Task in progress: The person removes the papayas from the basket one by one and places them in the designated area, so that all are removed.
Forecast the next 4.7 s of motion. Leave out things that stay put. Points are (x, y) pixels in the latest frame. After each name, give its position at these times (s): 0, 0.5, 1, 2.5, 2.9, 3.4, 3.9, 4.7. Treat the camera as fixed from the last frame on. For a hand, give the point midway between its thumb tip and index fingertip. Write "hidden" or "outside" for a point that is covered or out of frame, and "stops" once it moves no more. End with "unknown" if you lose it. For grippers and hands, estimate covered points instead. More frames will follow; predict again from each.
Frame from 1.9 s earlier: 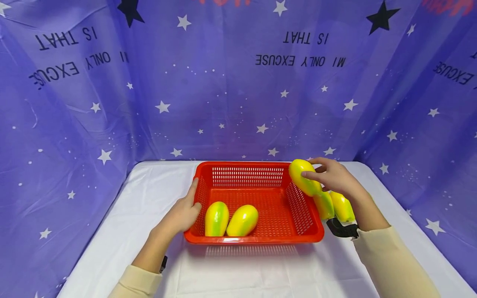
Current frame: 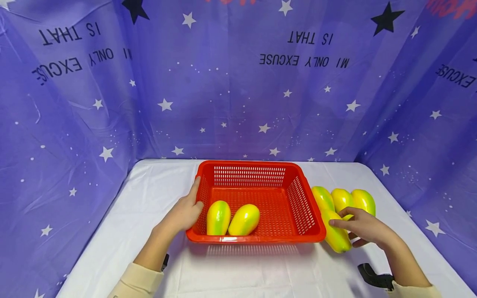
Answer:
right hand: (335, 222) (331, 226) (331, 223) (298, 193) (280, 192) (252, 203) (237, 212) (239, 213)

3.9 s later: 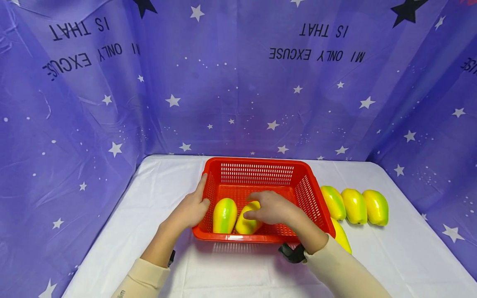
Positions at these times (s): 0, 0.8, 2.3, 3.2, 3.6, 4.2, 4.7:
yellow-green papaya: (249, 219) (257, 217) (304, 200) (345, 210) (359, 219) (366, 233) (362, 242)
right hand: (244, 211) (246, 211) (295, 187) (337, 195) (350, 204) (358, 217) (355, 226)

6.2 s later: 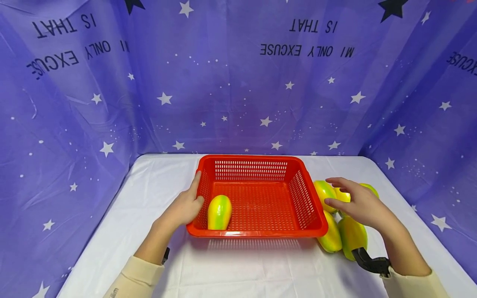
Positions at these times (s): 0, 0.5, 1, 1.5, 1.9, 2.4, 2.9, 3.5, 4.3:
right hand: (324, 192) (306, 186) (285, 182) (264, 181) (252, 186) (237, 190) (221, 201) (212, 210) (213, 210)

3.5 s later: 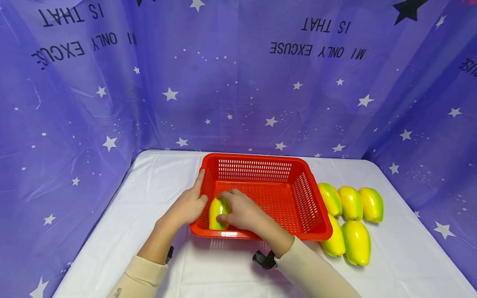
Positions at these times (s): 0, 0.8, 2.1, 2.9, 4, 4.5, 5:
yellow-green papaya: (219, 214) (221, 213) (224, 212) (245, 201) (278, 195) (296, 196) (310, 195)
right hand: (215, 209) (217, 210) (217, 210) (238, 197) (273, 188) (291, 189) (305, 187)

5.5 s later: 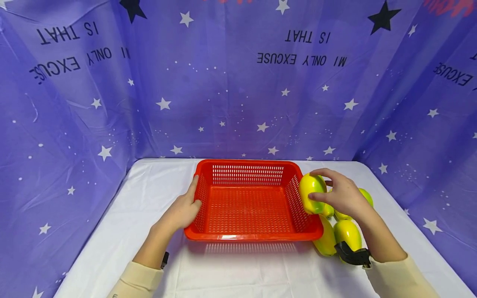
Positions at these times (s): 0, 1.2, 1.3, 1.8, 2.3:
yellow-green papaya: (313, 194) (360, 208) (364, 212) (378, 230) (373, 239)
right hand: (308, 186) (357, 200) (361, 204) (375, 220) (367, 231)

